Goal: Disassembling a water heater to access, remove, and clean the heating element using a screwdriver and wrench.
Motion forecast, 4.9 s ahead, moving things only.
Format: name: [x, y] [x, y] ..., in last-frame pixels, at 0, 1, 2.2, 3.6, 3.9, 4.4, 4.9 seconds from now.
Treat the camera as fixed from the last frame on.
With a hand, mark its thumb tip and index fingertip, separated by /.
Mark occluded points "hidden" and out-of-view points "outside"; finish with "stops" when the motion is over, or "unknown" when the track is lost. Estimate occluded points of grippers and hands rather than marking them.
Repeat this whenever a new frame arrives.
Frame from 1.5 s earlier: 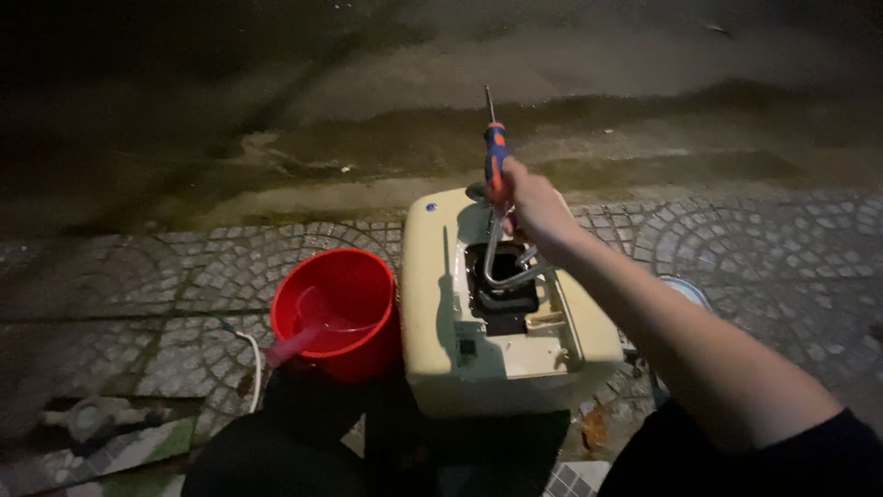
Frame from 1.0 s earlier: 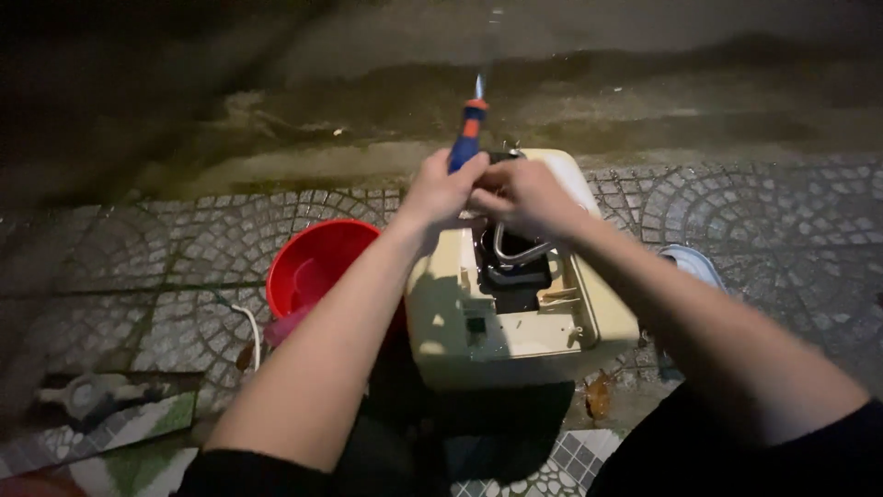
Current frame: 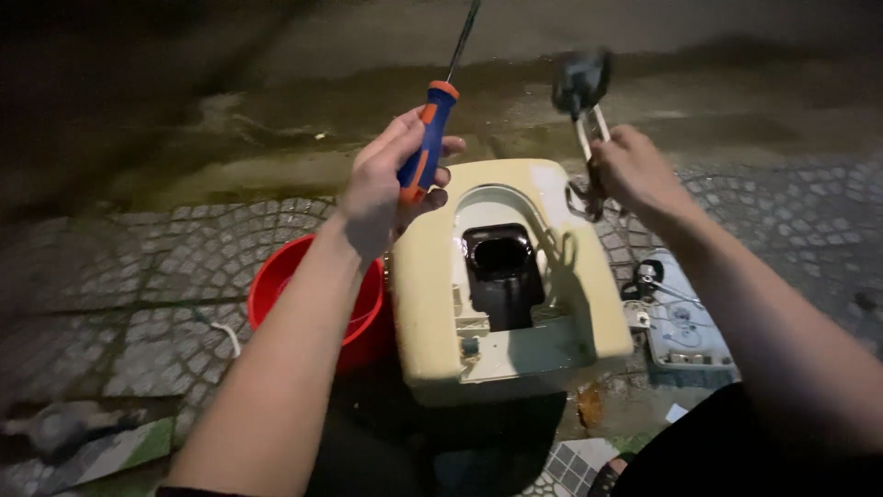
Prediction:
blue and orange screwdriver: [430, 131] [488, 236] hidden hidden hidden hidden [481, 199]
metal heating element with black flange: [590, 145] [659, 172] [599, 202] [582, 215] [580, 213] [575, 206] [579, 205]
removable metal screwdriver shaft: [462, 41] [543, 122] [574, 204] hidden hidden [530, 176] [503, 173]
left hand: [419, 121]/[435, 109] [504, 201]/[511, 172] [533, 246]/[554, 199] [500, 251]/[537, 200] [499, 254]/[540, 202] [485, 237]/[517, 182] [468, 220]/[495, 179]
right hand: [585, 158]/[587, 163] [642, 232]/[646, 199] [600, 246]/[605, 211] [589, 243]/[597, 221] [587, 244]/[600, 220] [585, 240]/[589, 218] [602, 223]/[597, 197]

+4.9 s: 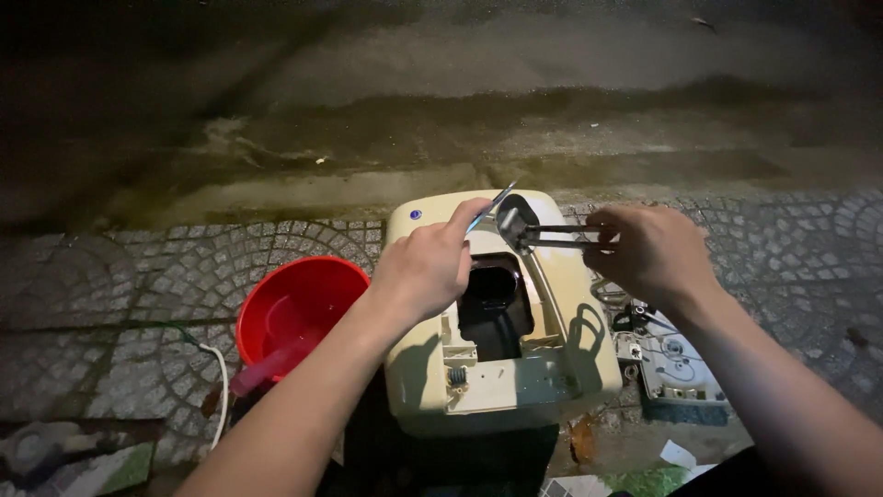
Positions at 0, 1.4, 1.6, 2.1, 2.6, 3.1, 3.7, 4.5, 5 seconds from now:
blue and orange screwdriver: [470, 229] [402, 309] [401, 316] [413, 324] [413, 325] [405, 322] [396, 327] [388, 337] [384, 332]
metal heating element with black flange: [568, 236] [569, 267] [562, 268] [552, 266] [551, 266] [543, 266] [536, 263] [538, 263] [525, 264]
left hand: [457, 249]/[484, 210] [479, 304]/[540, 293] [485, 299]/[536, 286] [494, 308]/[522, 310] [496, 311]/[514, 315] [493, 301]/[500, 320] [486, 306]/[487, 323] [470, 308]/[499, 290] [473, 317]/[473, 319]
right hand: [591, 254]/[586, 229] [603, 237]/[575, 223] [596, 235]/[575, 228] [580, 232]/[567, 234] [585, 235]/[567, 232] [569, 228]/[544, 228] [558, 221]/[534, 226] [562, 217]/[538, 226] [548, 220]/[525, 226]

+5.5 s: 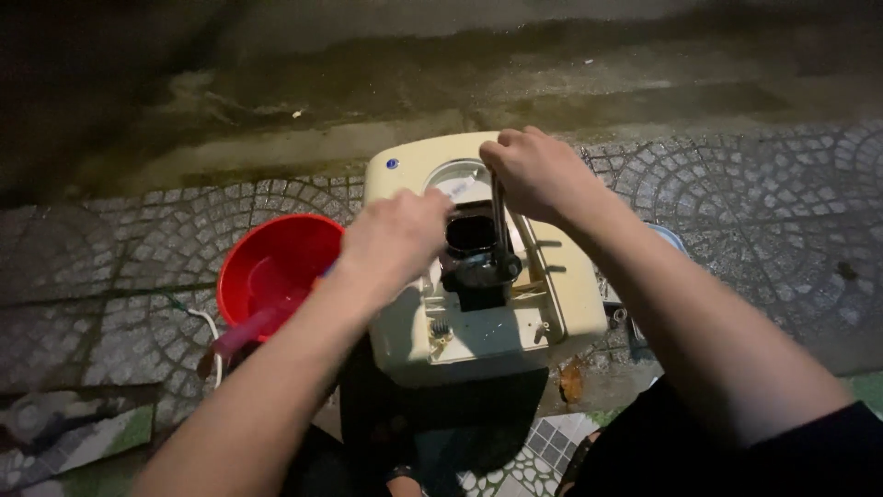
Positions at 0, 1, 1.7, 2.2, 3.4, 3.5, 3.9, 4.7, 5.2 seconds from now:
blue and orange screwdriver: [333, 272] [456, 197] [446, 167] [451, 160] [454, 171] [452, 168] [457, 164] [444, 175] [470, 168]
metal heating element with black flange: [499, 221] [484, 253] [492, 242] [503, 242] [488, 257] [488, 255] [493, 252] [491, 257] [503, 245]
removable metal screwdriver shaft: hidden [406, 77] [408, 71] [320, 76] [443, 107] [438, 103] [401, 78] [373, 117] [385, 130]
left hand: [431, 223]/[435, 228] [424, 96]/[450, 124] [412, 78]/[440, 93] [320, 81]/[348, 96] [450, 58]/[450, 46] [439, 47]/[441, 40] [426, 56]/[404, 60] [403, 104]/[366, 98] [409, 125]/[376, 121]
right hand: [506, 175]/[495, 168] [440, 221]/[492, 241] [425, 189]/[466, 202] [440, 184]/[474, 207] [439, 189]/[464, 178] [440, 187]/[461, 171] [445, 183]/[462, 170] [444, 193]/[449, 172] [465, 190]/[470, 159]

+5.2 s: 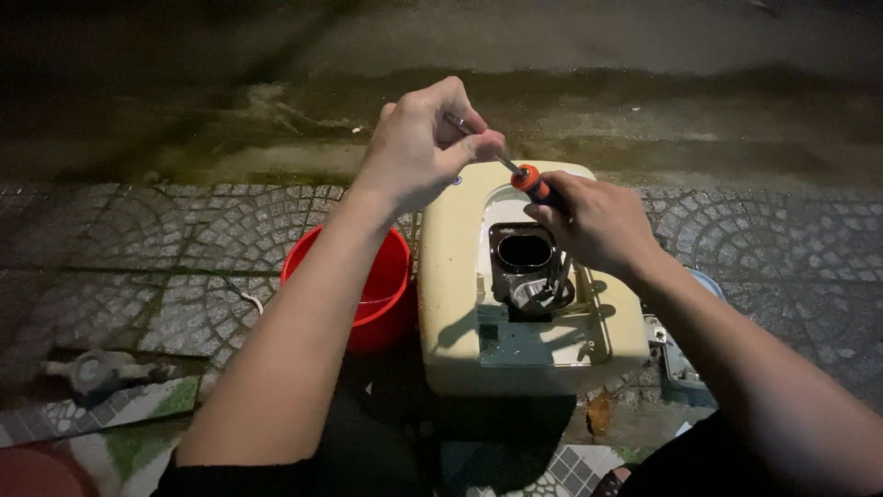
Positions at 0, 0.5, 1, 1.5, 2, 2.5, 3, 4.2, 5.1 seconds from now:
blue and orange screwdriver: [538, 189] [561, 202] [529, 174] [438, 224] [430, 219] [415, 243] [416, 238] [409, 214] [399, 245]
metal heating element with black flange: [560, 262] [570, 263] [586, 260] [591, 257] [581, 261] [573, 249] [571, 258] [559, 260] [556, 260]
removable metal screwdriver shaft: [484, 145] [524, 157] [546, 100] [563, 269] [554, 263] [540, 271] [549, 263] [538, 260] [530, 244]
left hand: [506, 142]/[478, 137] [543, 160]/[518, 148] [560, 167]/[560, 166] [509, 247]/[551, 257] [497, 244]/[543, 260] [480, 265]/[530, 265] [490, 252]/[539, 254] [490, 243]/[523, 254] [481, 246]/[523, 253]
right hand: [532, 208]/[537, 182] [555, 218]/[551, 191] [573, 227]/[577, 203] [589, 224]/[597, 232] [581, 223]/[588, 228] [565, 217]/[593, 205] [563, 226]/[577, 208] [552, 230]/[563, 215] [551, 231]/[570, 215]

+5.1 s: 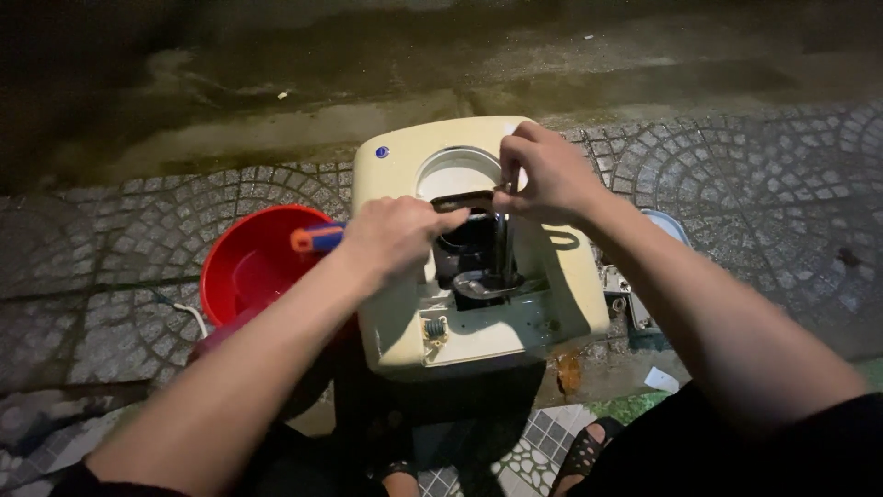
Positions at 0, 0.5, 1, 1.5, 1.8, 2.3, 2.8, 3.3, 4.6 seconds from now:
blue and orange screwdriver: [324, 239] [318, 239] [331, 244] [340, 239] [332, 234] [342, 245] [336, 247] [338, 248] hidden
metal heating element with black flange: [504, 232] [505, 234] [503, 233] [502, 229] [499, 229] [502, 228] [499, 229] [500, 230] [538, 270]
removable metal screwdriver shaft: [475, 217] [481, 234] hidden hidden hidden hidden hidden hidden hidden
left hand: [420, 226]/[468, 227] [421, 241]/[466, 231] [429, 242]/[479, 240] [431, 242]/[481, 245] [433, 235]/[477, 234] [439, 244]/[485, 249] [426, 250]/[479, 251] [433, 240]/[467, 245] [402, 198]/[449, 132]
right hand: [495, 200]/[513, 180] [493, 200]/[514, 180] [491, 202]/[509, 181] [494, 197]/[511, 178] [493, 195]/[508, 178] [495, 199]/[510, 179] [494, 196]/[505, 180] [492, 198]/[504, 178] [565, 275]/[577, 263]

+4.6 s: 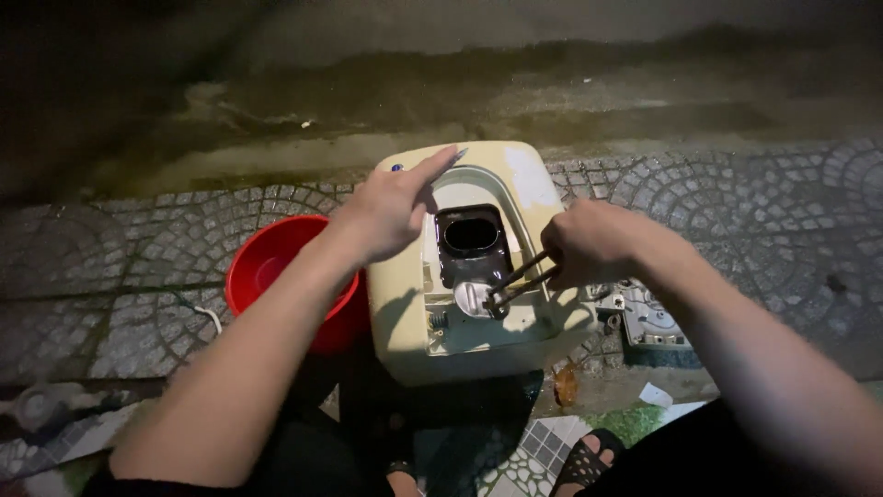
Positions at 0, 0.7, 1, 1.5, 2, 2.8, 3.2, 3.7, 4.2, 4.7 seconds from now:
blue and orange screwdriver: hidden hidden hidden hidden [413, 292] [417, 267] [438, 295] [429, 284] [419, 272] [455, 163]
metal heating element with black flange: [534, 273] [563, 171] [558, 166] [545, 151] [538, 147] [538, 140] [537, 138] [526, 161] [523, 145] [526, 142]
removable metal screwdriver shaft: hidden [503, 167] hidden hidden hidden hidden hidden hidden [482, 119] [489, 131]
left hand: [415, 199]/[456, 146] [491, 193]/[505, 168] [495, 186]/[510, 161] [490, 200]/[507, 167] [485, 178]/[498, 154] [486, 169]/[499, 150] [495, 168]/[502, 146] [517, 167]/[526, 143] [474, 153]/[473, 128] [476, 155]/[482, 140]
right hand: [558, 278]/[569, 267] [572, 195]/[601, 192] [561, 188]/[592, 186] [551, 170]/[584, 172] [551, 169]/[573, 168] [546, 167]/[575, 163] [550, 168]/[572, 163] [523, 181]/[548, 174] [517, 178]/[532, 190] [505, 210]/[539, 194]

